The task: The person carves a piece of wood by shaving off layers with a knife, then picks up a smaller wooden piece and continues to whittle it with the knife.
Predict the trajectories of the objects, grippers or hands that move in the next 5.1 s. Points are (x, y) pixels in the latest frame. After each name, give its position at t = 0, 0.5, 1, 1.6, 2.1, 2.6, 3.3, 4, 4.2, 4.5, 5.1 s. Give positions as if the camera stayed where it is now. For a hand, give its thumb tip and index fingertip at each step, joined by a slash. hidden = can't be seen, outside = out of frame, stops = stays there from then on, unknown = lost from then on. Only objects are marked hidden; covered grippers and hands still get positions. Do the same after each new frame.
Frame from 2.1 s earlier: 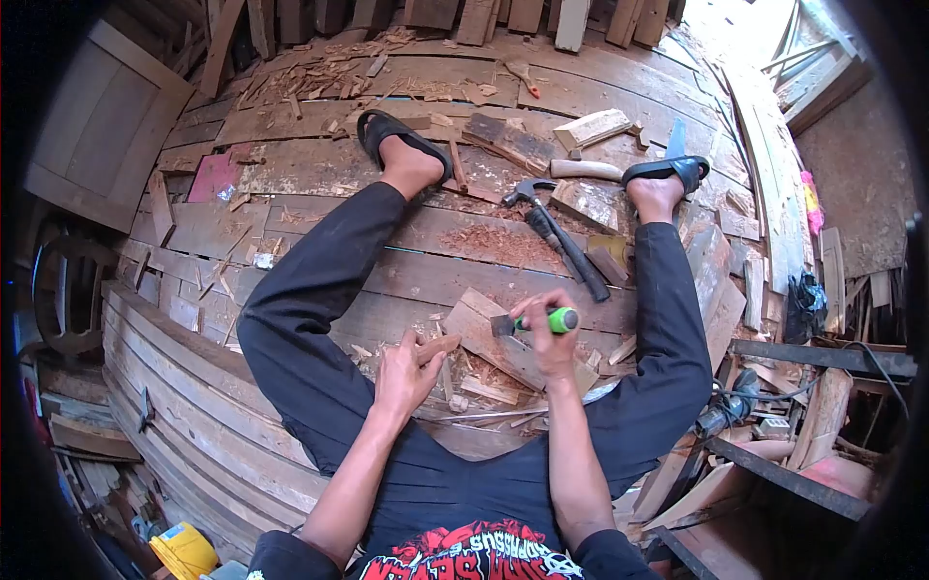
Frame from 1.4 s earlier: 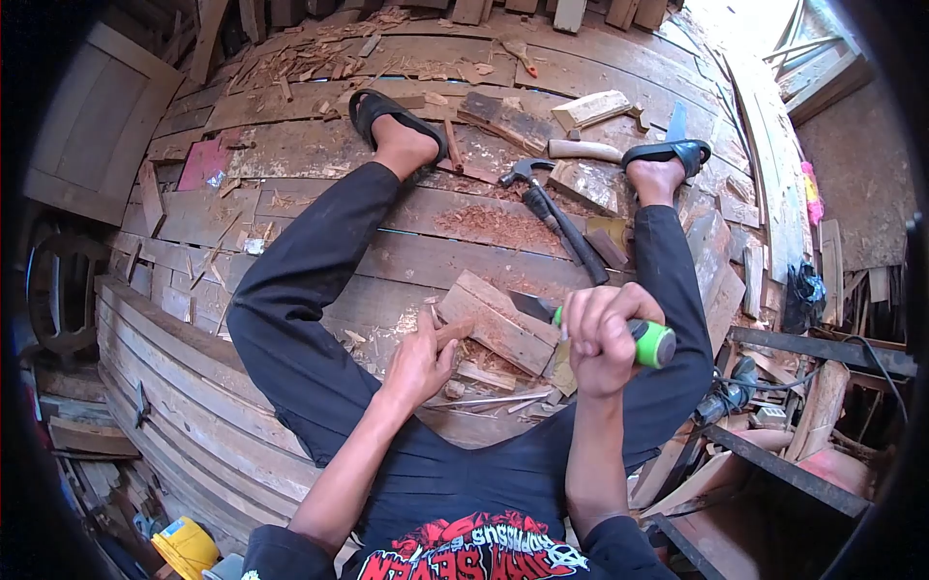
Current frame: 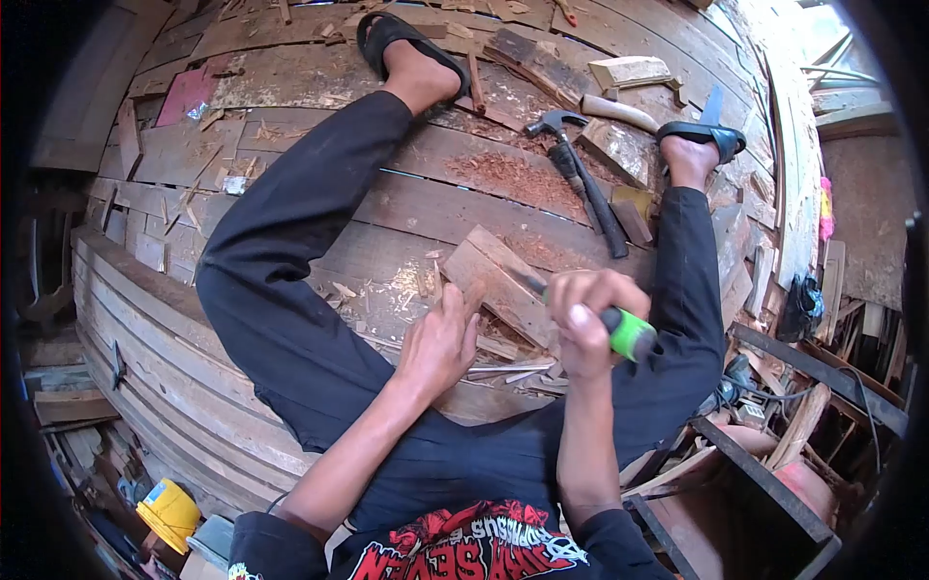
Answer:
green-handled chisel: (595, 315) (589, 330) (599, 353) (527, 336) (556, 326) (574, 353) (520, 326) (609, 319) (540, 303) (593, 328) (533, 296)
left hand: (471, 319)/(459, 297) (471, 326)/(470, 297) (474, 326)/(473, 293) (478, 324)/(470, 309) (474, 331)/(473, 301) (476, 324)/(464, 310) (470, 328)/(476, 288) (457, 330)/(455, 320) (461, 332)/(458, 319) (449, 331)/(456, 305) (450, 326)/(454, 310)
right hand: (571, 307)/(586, 324) (550, 329)/(573, 339) (567, 365)/(586, 358) (495, 335)/(523, 340) (519, 324)/(545, 329) (538, 362)/(565, 357) (491, 322)/(518, 329) (591, 325)/(612, 329) (506, 299)/(529, 309) (574, 351)/(591, 337) (495, 284)/(523, 294)

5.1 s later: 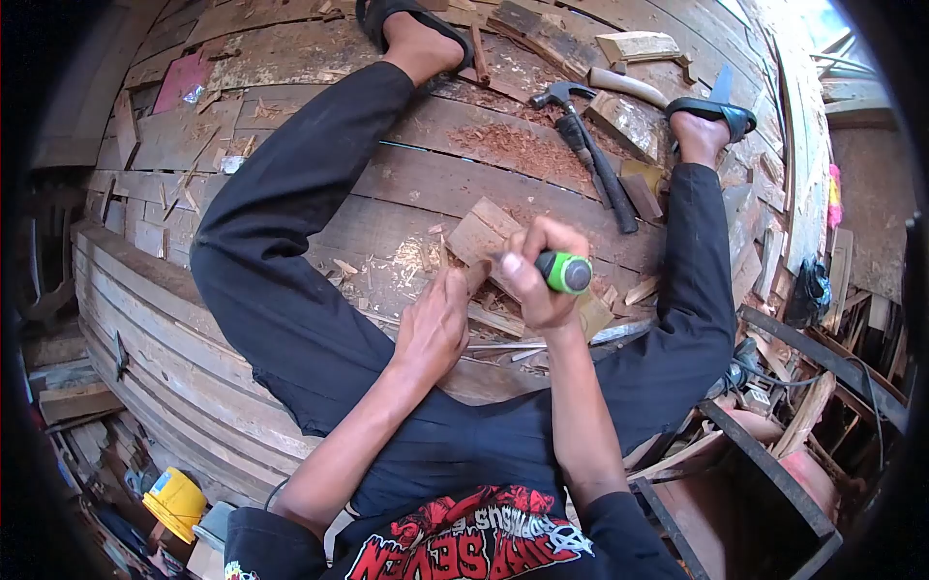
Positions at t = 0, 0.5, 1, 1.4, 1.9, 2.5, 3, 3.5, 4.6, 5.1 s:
green-handled chisel: (543, 267) (560, 274) (588, 296) (574, 271) (622, 276) (546, 278) (549, 273) (606, 271) (532, 285) (532, 289)
left hand: (455, 300)/(458, 284) (459, 309)/(470, 282) (458, 300)/(468, 276) (461, 303)/(467, 282) (463, 310)/(468, 292) (484, 293)/(470, 281) (480, 293)/(477, 267) (479, 295)/(476, 270) (485, 298)/(483, 270) (486, 298)/(488, 274)
right hand: (503, 253)/(532, 264) (516, 273)/(547, 277) (553, 306)/(570, 293) (531, 274)/(559, 275) (605, 276)/(610, 278) (502, 272)/(531, 275) (514, 271)/(535, 280) (580, 266)/(588, 268) (489, 281)/(520, 280) (498, 271)/(524, 286)

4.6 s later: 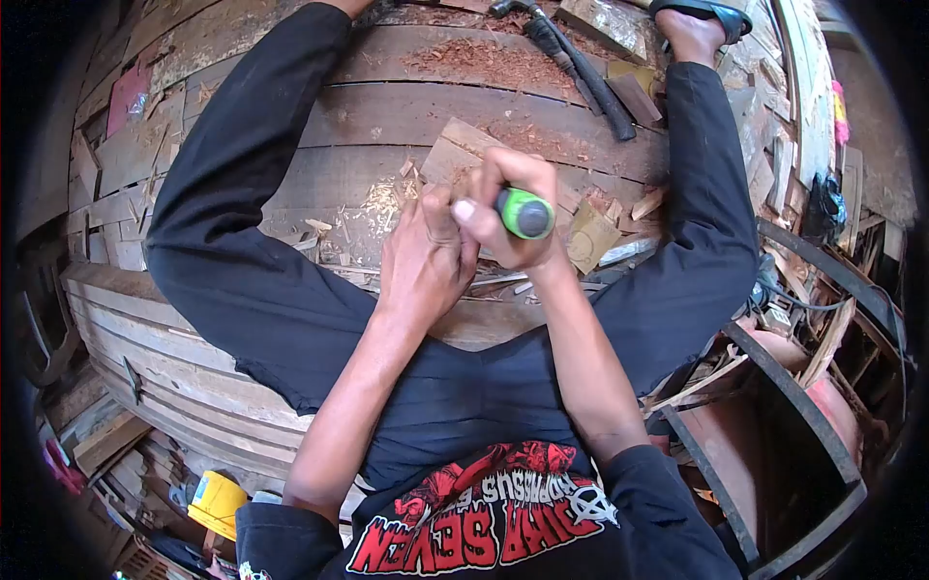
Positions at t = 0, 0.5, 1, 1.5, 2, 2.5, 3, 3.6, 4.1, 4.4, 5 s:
green-handled chisel: (511, 206) (510, 210) (514, 217) (627, 206) (536, 199) (590, 202) (597, 192) (602, 211) (593, 199) (588, 199) (652, 206)
small whittled wooden stick: (457, 193) (459, 191) (464, 182) (465, 199) (464, 192) (464, 198) (465, 198) (469, 199) (469, 202) (471, 206) (463, 220)
left hand: (464, 230)/(453, 198) (465, 230)/(460, 201) (473, 225)/(462, 185) (473, 216)/(450, 188) (474, 215)/(455, 189) (473, 215)/(460, 186) (471, 214)/(447, 187) (483, 219)/(451, 186) (484, 223)/(449, 174) (486, 223)/(439, 163) (469, 244)/(452, 223)
right hand: (455, 208)/(495, 201) (462, 194)/(501, 208) (480, 188)/(515, 207) (584, 168)/(602, 200) (490, 185)/(529, 197) (537, 180)/(567, 196) (555, 167)/(577, 191) (561, 192)/(586, 208) (554, 189)/(577, 204) (550, 183)/(571, 202) (675, 173)/(659, 174)

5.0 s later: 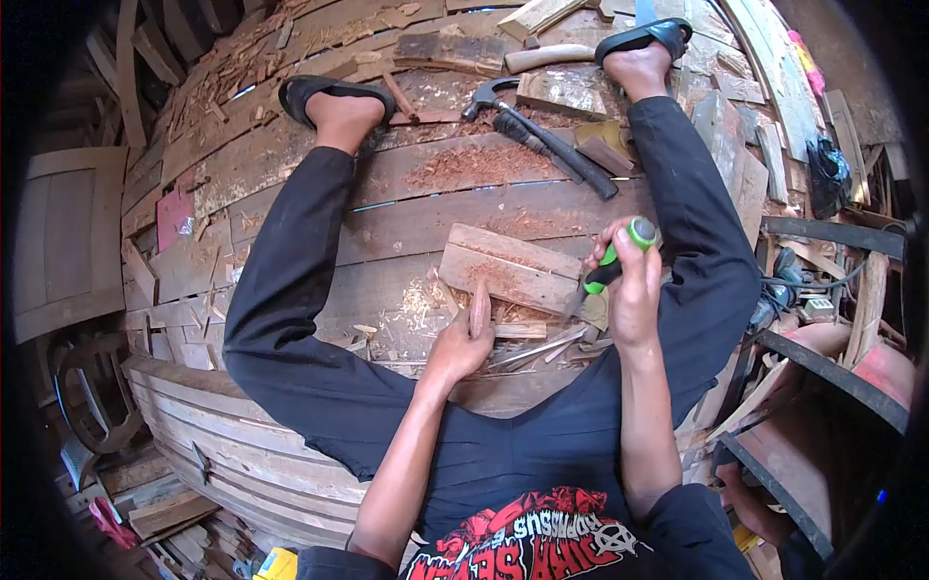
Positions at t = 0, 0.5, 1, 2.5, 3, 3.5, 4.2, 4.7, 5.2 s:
green-handled chisel: (605, 265) (623, 273) (618, 275) (555, 300) (557, 293) (556, 297) (583, 283) (596, 275) (611, 295)
small whittled wooden stick: (479, 309) (464, 334) (463, 331) (452, 247) (471, 257) (473, 265) (468, 265) (468, 278) (486, 306)
left hand: (485, 328)/(472, 312) (455, 276)/(476, 305) (447, 276)/(466, 284) (434, 263)/(448, 256) (466, 266)/(476, 260) (456, 269)/(480, 258) (455, 265)/(482, 257) (464, 277)/(461, 262) (491, 321)/(468, 310)
right hand: (615, 230)/(608, 234) (661, 243)/(639, 249) (663, 237)/(639, 245) (537, 257)/(541, 246) (536, 255)/(539, 247) (531, 259)/(537, 251) (587, 228)/(594, 237) (593, 241)/(603, 244) (607, 282)/(606, 296)

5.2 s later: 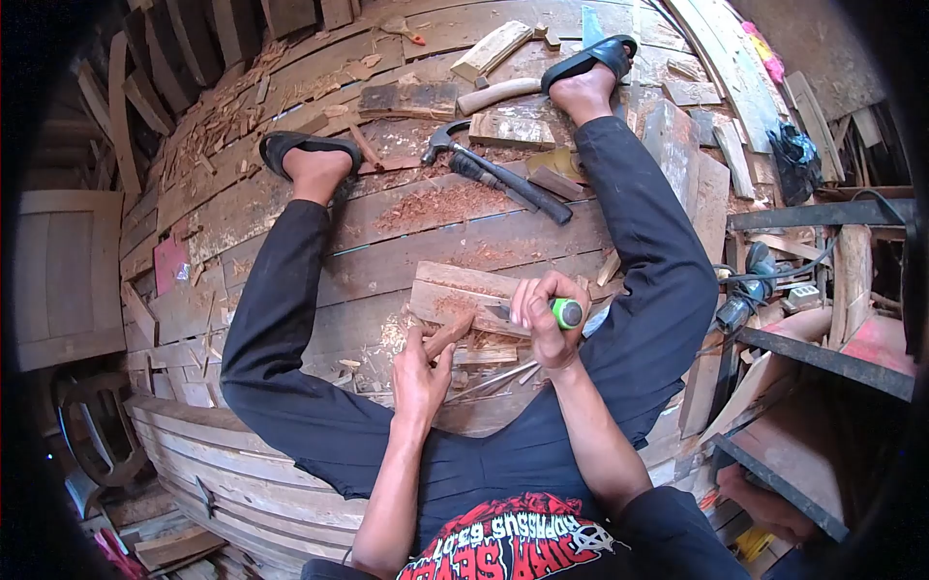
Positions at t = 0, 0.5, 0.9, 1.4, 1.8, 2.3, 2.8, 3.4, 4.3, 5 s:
green-handled chisel: (540, 312) (491, 325) (478, 331) (499, 327) (522, 317) (500, 363) (492, 371) (488, 364) (480, 361) (473, 356)
left hand: (452, 347)/(431, 338) (451, 349)/(428, 321) (461, 353)/(446, 316) (458, 356)/(449, 316) (456, 357)/(443, 328) (454, 364)/(443, 347) (462, 358)/(448, 353) (459, 357)/(447, 342) (463, 356)/(451, 349) (465, 360)/(452, 353)
right hand: (531, 300)/(539, 313) (459, 334)/(490, 333) (449, 335)/(476, 333) (472, 338)/(506, 331) (495, 319)/(520, 321) (471, 375)/(504, 368) (460, 386)/(494, 382) (473, 388)/(509, 381) (463, 388)/(496, 381) (445, 374)/(478, 369)

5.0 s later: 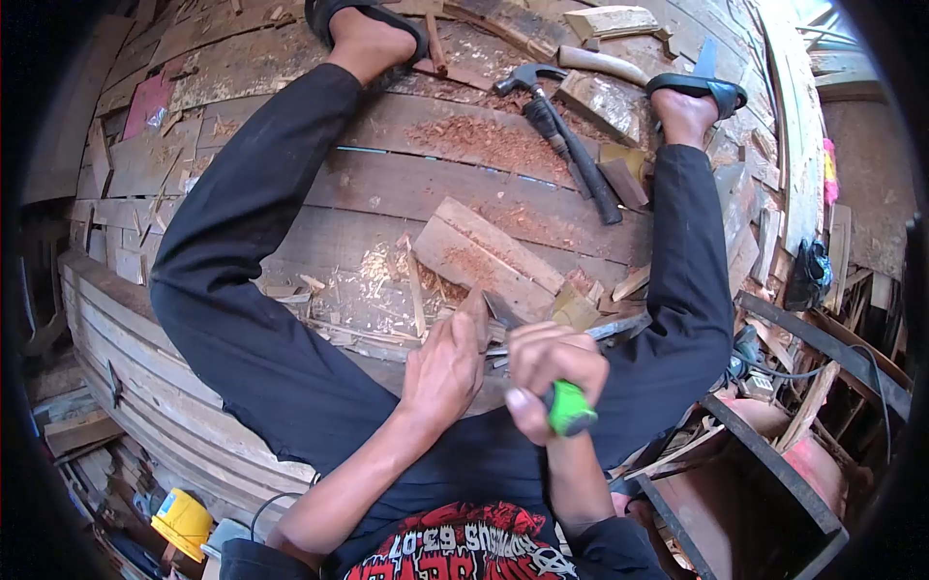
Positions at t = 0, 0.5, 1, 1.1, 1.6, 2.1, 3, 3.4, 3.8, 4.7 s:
green-handled chisel: (544, 374) (563, 373) (549, 358) (590, 380) (611, 396) (554, 406) (625, 410) (569, 357) (548, 350) (541, 347)
right hand: (505, 389)/(540, 388) (543, 390)/(571, 397) (516, 368)/(551, 370) (576, 414)/(603, 409) (598, 442)/(623, 429) (530, 463)/(568, 435) (624, 470)/(651, 443) (554, 373)/(580, 373) (519, 352)/(548, 353) (502, 350)/(535, 354)

